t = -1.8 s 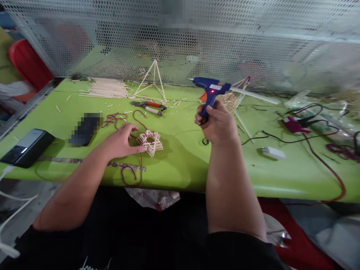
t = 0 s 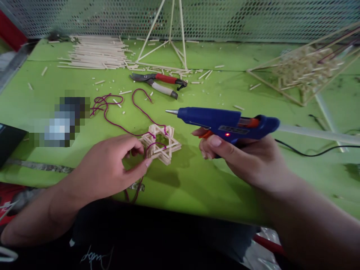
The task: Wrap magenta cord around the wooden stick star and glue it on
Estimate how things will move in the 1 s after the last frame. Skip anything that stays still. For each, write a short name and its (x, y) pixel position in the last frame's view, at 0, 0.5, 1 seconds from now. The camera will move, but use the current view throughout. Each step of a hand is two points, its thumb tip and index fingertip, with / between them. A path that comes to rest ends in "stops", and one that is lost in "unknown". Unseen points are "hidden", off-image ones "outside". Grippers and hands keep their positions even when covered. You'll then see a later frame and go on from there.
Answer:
blue hot glue gun: (225, 126) (216, 128) (215, 127)
left hand: (145, 159)/(140, 157) (151, 157)/(146, 158) (153, 150)/(149, 154)
right hand: (201, 139)/(195, 138) (196, 141)/(187, 139) (198, 140)/(186, 139)

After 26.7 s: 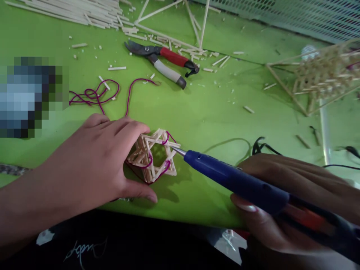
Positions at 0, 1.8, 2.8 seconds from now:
blue hot glue gun: (267, 199) (226, 200) hidden
left hand: (161, 201)/(149, 134) (166, 186)/(148, 139) (163, 190)/(148, 141)
right hand: (234, 188)/(230, 182) (233, 202)/(202, 176) unknown

